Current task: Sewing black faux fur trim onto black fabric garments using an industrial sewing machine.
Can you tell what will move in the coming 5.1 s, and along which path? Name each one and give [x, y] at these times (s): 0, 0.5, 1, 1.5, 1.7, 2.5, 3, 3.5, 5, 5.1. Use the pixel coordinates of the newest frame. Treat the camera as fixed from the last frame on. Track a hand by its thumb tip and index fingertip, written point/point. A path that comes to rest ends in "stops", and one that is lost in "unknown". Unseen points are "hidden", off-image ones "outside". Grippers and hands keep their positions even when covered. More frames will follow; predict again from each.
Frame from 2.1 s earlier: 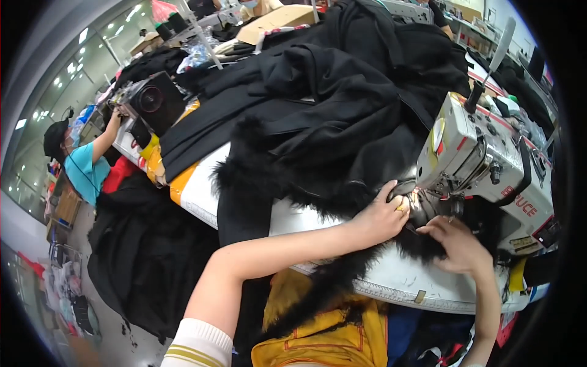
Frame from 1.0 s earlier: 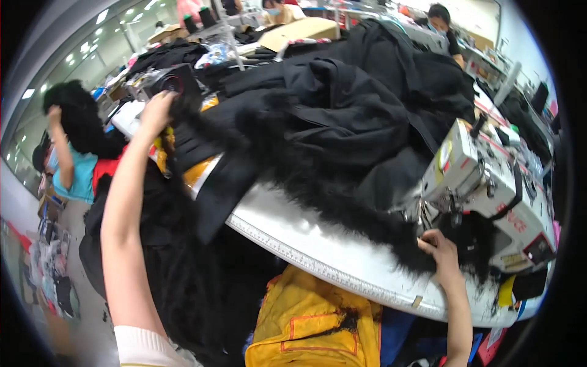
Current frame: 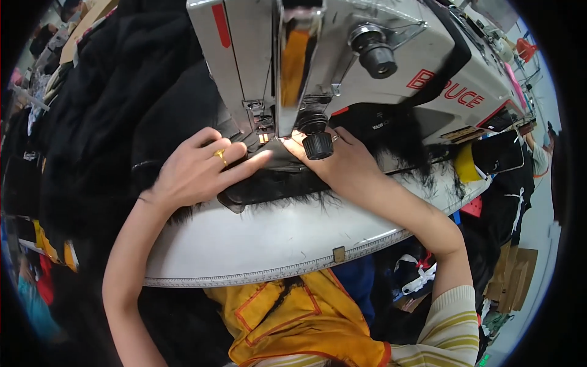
black fabric garment: [160, 124] [160, 130] [161, 127] [159, 118] [162, 116] [158, 108] [155, 114] [158, 111] [158, 131] [156, 132]
black faux fur trim strip: [271, 191] [263, 196] [266, 202] [262, 177] [262, 174] [265, 165] [275, 191] [277, 187] [289, 200] [284, 207]
left hand: [229, 171]/[245, 163] [223, 195]/[255, 170] [215, 209]/[253, 178] [230, 164]/[258, 152] [230, 160]/[258, 147] [229, 150]/[249, 140] [231, 165]/[251, 154] [236, 163]/[252, 155] [249, 174]/[262, 167] [249, 170]/[262, 163]
right hand: [315, 164]/[302, 148] [307, 166]/[301, 153] [300, 171]/[295, 163] [331, 142]/[327, 136] [328, 137]/[326, 126] [312, 143]/[311, 141] [324, 173]/[294, 151] [326, 172]/[296, 155] [332, 186]/[318, 167] [313, 184]/[289, 158]

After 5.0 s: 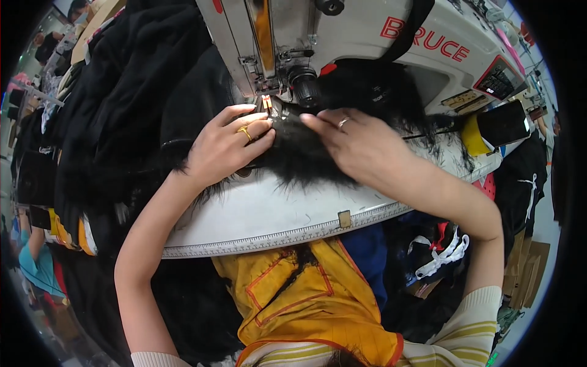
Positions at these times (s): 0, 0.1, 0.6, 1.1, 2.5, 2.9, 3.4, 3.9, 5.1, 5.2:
black fabric garment: [170, 106] [168, 107] [161, 95] [166, 94] [168, 105] [171, 102] [177, 107] [170, 105] [165, 87] [163, 90]
black faux fur trim strip: [293, 167] [289, 174] [288, 145] [291, 145] [294, 158] [287, 147] [302, 152] [300, 142] [282, 165] [284, 159]
left hand: [255, 144]/[267, 137] [255, 140]/[267, 132] [252, 119]/[258, 113] [243, 131]/[258, 118] [237, 132]/[252, 116] [244, 120]/[248, 113] [250, 132]/[261, 120] [246, 130]/[258, 117] [235, 144]/[248, 135] [236, 144]/[247, 134]
right hand: [335, 152]/[321, 134] [316, 151]/[293, 126] [336, 132]/[311, 122] [342, 122]/[309, 115] [332, 141]/[296, 114] [310, 131]/[291, 115] [351, 124]/[308, 104] [347, 119]/[316, 98] [297, 174]/[275, 126] [287, 154]/[277, 125]

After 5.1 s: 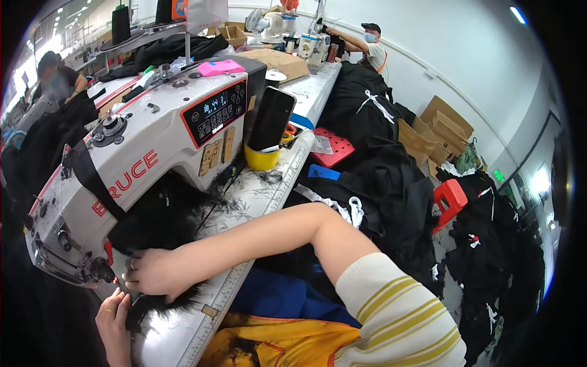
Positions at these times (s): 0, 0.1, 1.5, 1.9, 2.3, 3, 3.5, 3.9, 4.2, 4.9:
black fabric garment: [64, 298] [65, 301] [83, 312] [73, 301] [75, 299] [79, 313] [82, 313] [73, 302] [72, 303] [84, 319]
black faux fur trim strip: [160, 303] [160, 298] [157, 312] [145, 297] [146, 294] [158, 306] [160, 309] [145, 294] [147, 291] [163, 309]
left hand: [125, 310]/[126, 300] [126, 310]/[126, 300] [138, 319]/[133, 300] [126, 303]/[125, 286] [123, 297]/[122, 281] [134, 314]/[129, 297] [134, 326]/[130, 308] [119, 305]/[120, 287] [122, 304]/[119, 293] [139, 325]/[135, 307]
right hand: [174, 300]/[136, 282] [158, 293]/[138, 280] [158, 270]/[143, 273] [162, 239]/[150, 239] [158, 240]/[144, 224] [175, 254]/[146, 260] [157, 269]/[135, 273] [157, 259]/[161, 254] [154, 254]/[157, 250] [168, 262]/[141, 266]

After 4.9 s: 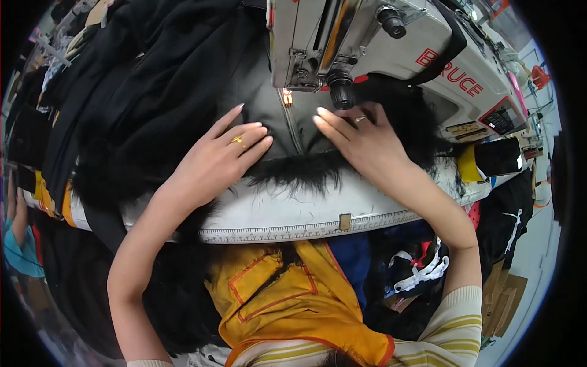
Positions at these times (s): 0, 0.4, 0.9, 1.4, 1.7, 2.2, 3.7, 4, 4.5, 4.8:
black fabric garment: [188, 96] [187, 94] [199, 64] [186, 72] [194, 81] [187, 80] [186, 87] [190, 76] [191, 71] [184, 63]
black faux fur trim strip: [293, 172] [287, 167] [291, 142] [297, 141] [303, 162] [295, 154] [290, 154] [298, 141] [296, 142] [293, 132]
left hand: [247, 158]/[267, 141] [224, 162]/[251, 148] [263, 127]/[281, 113] [244, 124]/[257, 115] [253, 149]/[265, 138] [253, 139]/[264, 128] [241, 145]/[260, 130] [258, 124]/[279, 111] [253, 125]/[272, 112] [239, 112]/[258, 104]
right hand: [345, 144]/[319, 119] [339, 129]/[313, 113] [360, 117]/[352, 106] [355, 114]/[338, 104] [367, 135]/[341, 112] [336, 133]/[321, 123] [344, 122]/[315, 105] [363, 116]/[348, 104] [362, 117]/[346, 104] [357, 113]/[350, 105]

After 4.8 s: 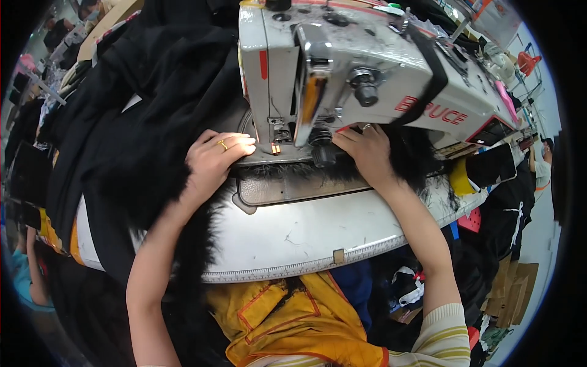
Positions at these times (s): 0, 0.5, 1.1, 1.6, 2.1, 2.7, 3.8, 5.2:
black fabric garment: [174, 115] [155, 128] [168, 122] [164, 135] [166, 129] [185, 140] stops
black faux fur trim strip: [284, 172] [291, 180] [305, 177] [257, 196] [283, 193] [283, 188] stops
left hand: [232, 158]/[248, 150] [260, 133]/[262, 97] [270, 181]/[268, 175] [297, 242]/[295, 237] [262, 178]/[283, 162] [272, 212]/[286, 202] [281, 213]/[284, 209] [269, 149]/[262, 141]
right hand: [345, 145]/[338, 138] [351, 157]/[324, 136] [354, 162]/[328, 137] [290, 175]/[269, 164] [309, 164]/[307, 163] [376, 238]/[374, 232] [318, 226]/[328, 203] [301, 159]/[298, 152]

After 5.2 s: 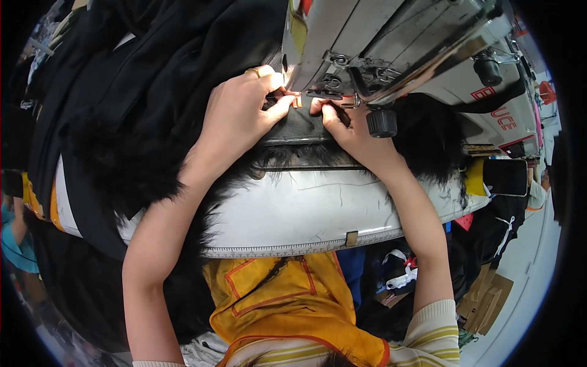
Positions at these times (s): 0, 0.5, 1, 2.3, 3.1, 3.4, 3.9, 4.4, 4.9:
black fabric garment: [179, 78] [179, 78] [179, 78] [170, 76] [188, 52] [193, 48] [165, 63] [169, 57] [180, 45]
black faux fur trim strip: [293, 154] [293, 154] [293, 154] [297, 159] [297, 150] [297, 141] [293, 143] [302, 144] [308, 135]
left hand: [287, 101]/[279, 90] [288, 103]/[282, 87] [287, 102]/[277, 92] [234, 144]/[255, 130] [241, 127]/[267, 114] [239, 116]/[263, 104] [243, 117]/[265, 103] [263, 125]/[284, 111] [270, 114]/[281, 101]
right hand: [323, 119]/[320, 110] [324, 119]/[319, 110] [323, 119]/[320, 110] [341, 132]/[313, 111] [350, 130]/[353, 130] [348, 119]/[350, 123] [346, 121]/[346, 119] [372, 123]/[355, 102] [371, 117]/[361, 102]

